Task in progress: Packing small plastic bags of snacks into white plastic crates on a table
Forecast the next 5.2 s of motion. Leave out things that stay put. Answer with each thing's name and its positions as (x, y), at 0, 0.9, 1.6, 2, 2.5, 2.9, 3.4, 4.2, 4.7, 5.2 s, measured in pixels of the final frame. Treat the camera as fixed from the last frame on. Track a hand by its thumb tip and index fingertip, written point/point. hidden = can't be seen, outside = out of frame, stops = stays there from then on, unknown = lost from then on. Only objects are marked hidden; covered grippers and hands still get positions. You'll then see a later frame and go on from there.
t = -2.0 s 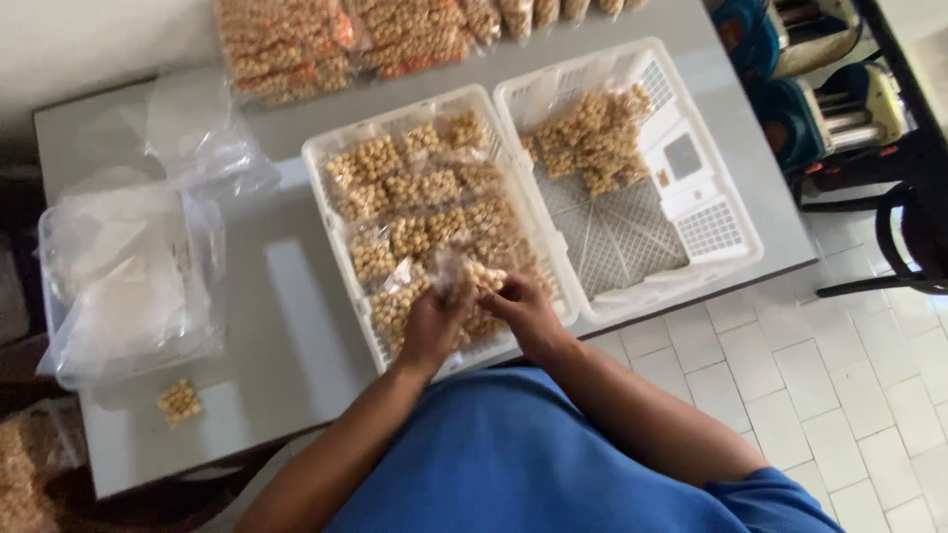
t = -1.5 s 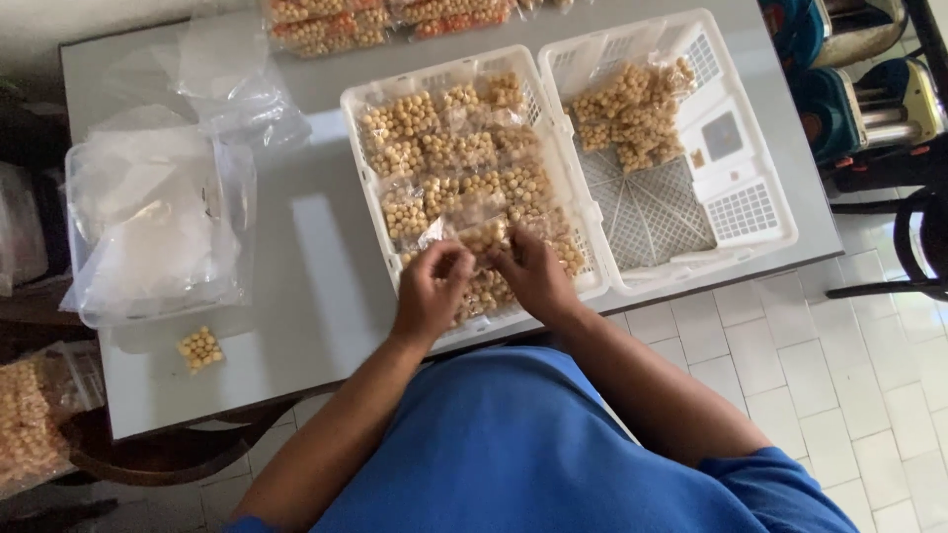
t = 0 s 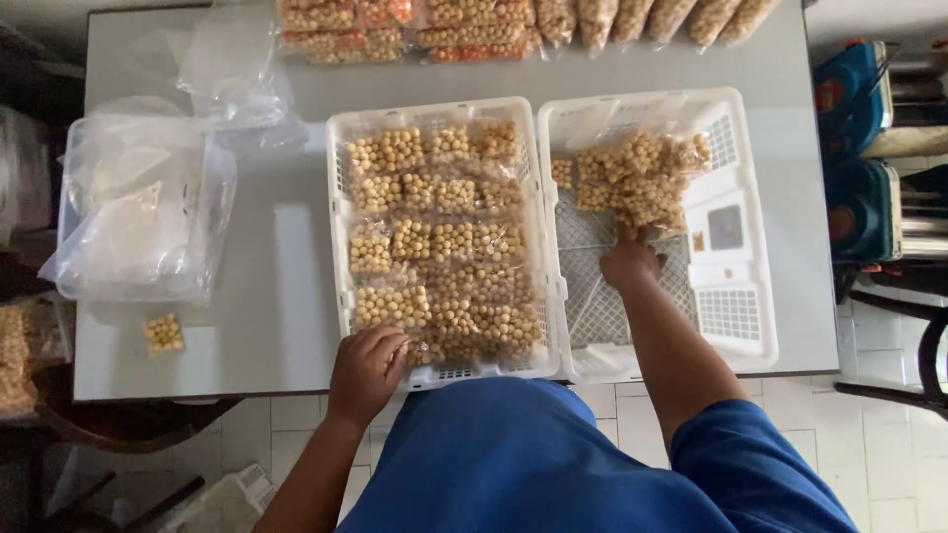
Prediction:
small clear bag of round snacks: (646, 216) (554, 301) (389, 345) (390, 348) (412, 350) (414, 353) (377, 351) stops
small clear bag of round snacks: hidden hidden hidden hidden hidden hidden (637, 171) (447, 299) (405, 327) (422, 353)
left hand: (405, 346)/(408, 340) (411, 361)/(422, 353) (393, 377)/(395, 361) (372, 365)/(377, 348) (416, 379)/(424, 370) (419, 362)/(418, 350) (418, 344)/(414, 336) (448, 334)/(451, 331) (400, 365)/(389, 358) (399, 377)/(396, 349)
right hand: (606, 254)/(622, 220) (566, 301)/(561, 273) (373, 345)/(393, 332) (395, 354)/(410, 333) (426, 348)/(416, 331) (579, 215)/(577, 205) (604, 192)/(612, 156) (473, 322)/(476, 305) (411, 354)/(430, 338) (387, 361)/(404, 390)

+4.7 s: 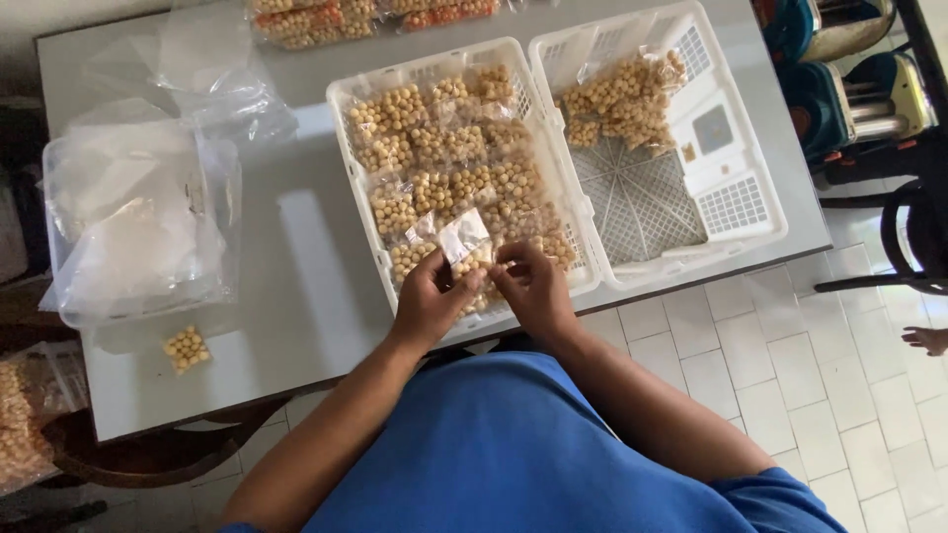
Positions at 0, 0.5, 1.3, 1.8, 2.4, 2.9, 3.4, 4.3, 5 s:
small clear bag of round snacks: (468, 249) (495, 264) (496, 271) (512, 272) (512, 272) (512, 272) hidden hidden hidden
small clear bag of round snacks: (582, 132) (582, 132) (582, 132) (582, 132) (589, 130) (621, 181) (520, 245) (472, 233) (522, 247)
left hand: (481, 274)/(463, 277) (482, 287)/(467, 268) (527, 298)/(519, 292) (536, 277)/(527, 283) (513, 277)/(508, 281) (499, 265)/(499, 275) (527, 262)/(521, 257) (473, 244)/(473, 250) (519, 268)/(507, 261)
right hand: (484, 269)/(495, 254) (470, 270)/(491, 296) (579, 239)/(578, 224) (615, 175)/(612, 170) (574, 165)/(590, 131) (644, 159)/(630, 145) (529, 272)/(516, 188) (482, 252)/(492, 237) (530, 258)/(534, 230)

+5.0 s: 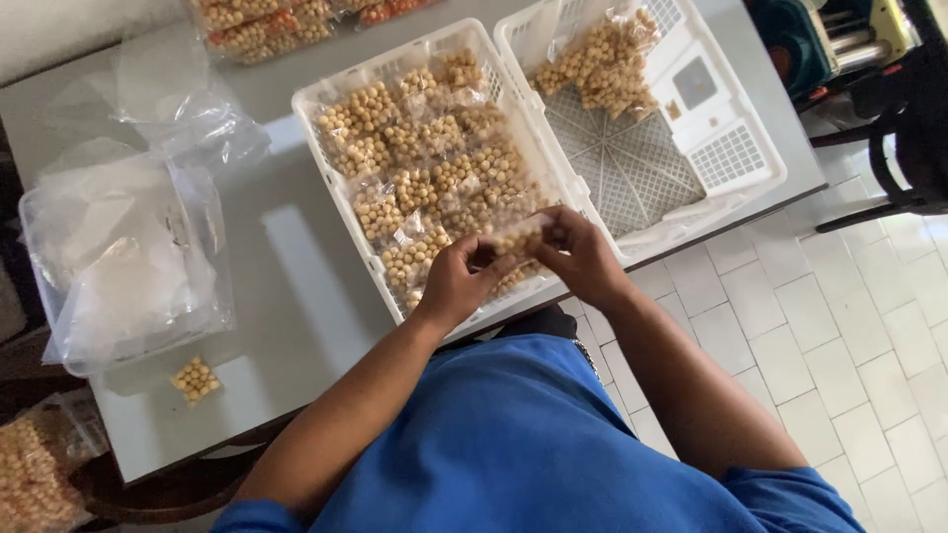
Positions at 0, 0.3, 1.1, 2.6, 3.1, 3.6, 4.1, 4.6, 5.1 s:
small clear bag of round snacks: (515, 237) (526, 263) (560, 233) (560, 233) hidden hidden hidden hidden hidden
small clear bag of round snacks: hidden hidden hidden (539, 178) (478, 226) (538, 237) (473, 259) (437, 260) (361, 181)
left hand: (515, 259)/(503, 253) (497, 265)/(492, 254) (563, 218)/(555, 203) (551, 184)/(543, 195) (498, 239)/(481, 252) (526, 277)/(508, 257) (477, 283)/(470, 290) (450, 282)/(435, 262) (388, 191)/(361, 184)
right hand: (526, 247)/(526, 217) (568, 233)/(575, 210) (589, 199)/(583, 192) (549, 188)/(549, 178) (510, 241)/(524, 222) (537, 251)/(540, 246) (477, 277)/(485, 274) (458, 282)/(466, 274) (510, 266)/(507, 253)

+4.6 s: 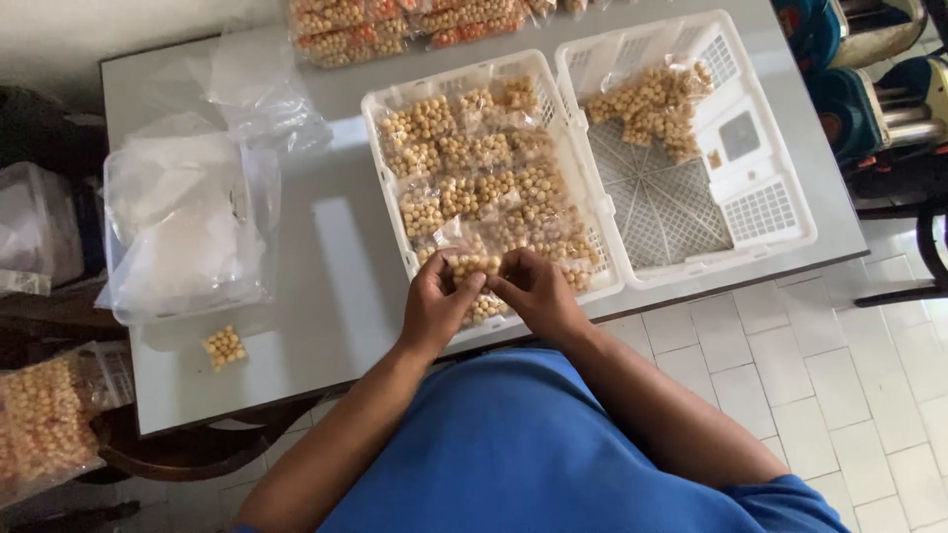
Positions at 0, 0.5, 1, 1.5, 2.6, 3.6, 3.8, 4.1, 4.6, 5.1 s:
small clear bag of round snacks: (471, 259) (411, 179) (397, 128) stops
small clear bag of round snacks: hidden hidden hidden (657, 114) (530, 178) (491, 231) (504, 236) (484, 238) (499, 102) (513, 107)
left hand: (483, 277)/(471, 258) (436, 190)/(412, 180) (448, 161)/(428, 128) (523, 202)/(497, 162) (551, 187)/(542, 192) (479, 247)/(489, 238) (487, 255)/(471, 237) (483, 245)/(474, 246) (508, 83)/(491, 95) (560, 121)/(546, 81)
right hand: (490, 280)/(497, 274) (540, 274)/(538, 263) (631, 215)/(625, 210) (628, 133)/(623, 115) (553, 176)/(556, 177) (473, 257)/(493, 245) (472, 233)/(493, 258) (501, 251)/(510, 229) (605, 227)/(596, 222) (683, 161)/(682, 151)

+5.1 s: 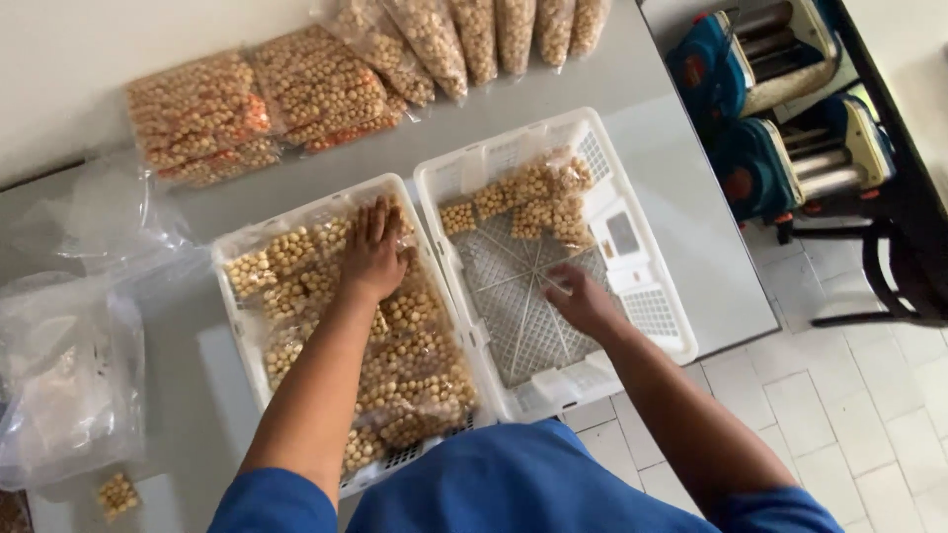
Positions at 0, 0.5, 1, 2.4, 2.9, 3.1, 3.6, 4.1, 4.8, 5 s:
small clear bag of round snacks: hidden (548, 221) (505, 276) (378, 380) (323, 367) (328, 362) (290, 352) (249, 306) (269, 305) (269, 305)
small clear bag of round snacks: hidden hidden (508, 296) (500, 346) (508, 348) (505, 348) (501, 361) (504, 364) (341, 370) (343, 379)
small clear bag of round snacks: hidden hidden (507, 309) (492, 353) (503, 355) (500, 355) hidden hidden (319, 388) (288, 403)
left hand: (414, 252)/(395, 211) (404, 278)/(374, 240) (455, 334)/(441, 303) (356, 425)/(341, 376) (291, 390)/(295, 389) (302, 384)/(299, 382) (259, 368)/(259, 380) (253, 333)/(227, 303) (331, 395)/(344, 386) (298, 416)/(307, 413)
right hand: (542, 288)/(548, 270) (552, 252)/(563, 223) (510, 293)/(509, 283) (496, 355)/(503, 350) (509, 351)/(517, 343) (503, 346)/(511, 325) (486, 371)/(494, 353) (490, 364)/(495, 351) (356, 379)/(354, 374) (354, 379)/(354, 369)

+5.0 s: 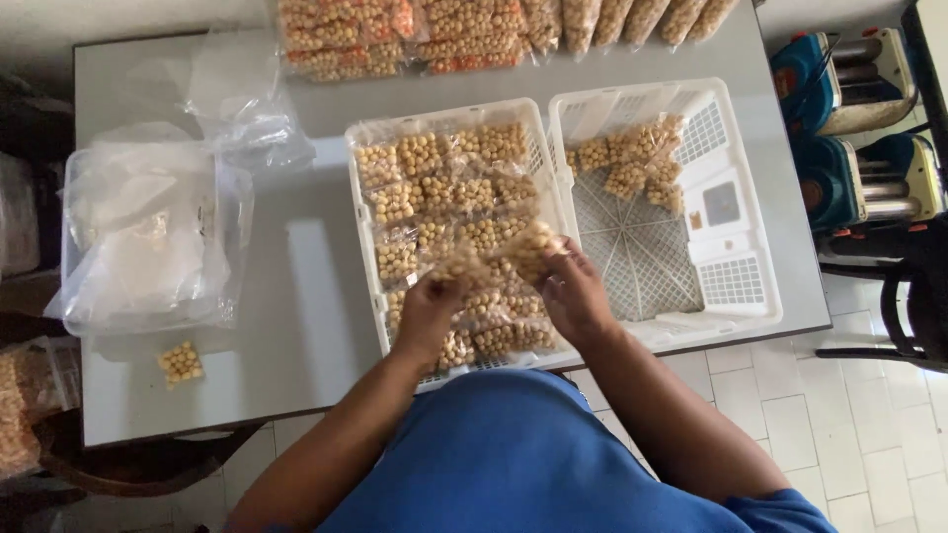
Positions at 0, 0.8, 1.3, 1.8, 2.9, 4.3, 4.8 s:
small clear bag of round snacks: (532, 249) (455, 309) (435, 314) (430, 324) (446, 271) (372, 283) (372, 283)
small clear bag of round snacks: (461, 268) (399, 317) (388, 333) (385, 347) (360, 341) (398, 345) (393, 334)
left hand: (473, 279)/(472, 283) (402, 332)/(402, 329) (402, 349)/(400, 324) (402, 341)/(405, 337) (346, 314)/(360, 314) (399, 365)/(398, 355) (393, 362)/(391, 361)
right hand: (546, 250)/(544, 242) (444, 314)/(450, 299) (435, 311)/(444, 304) (441, 320)/(448, 310) (466, 286)/(460, 286) (403, 354)/(414, 350) (401, 352)/(415, 349)

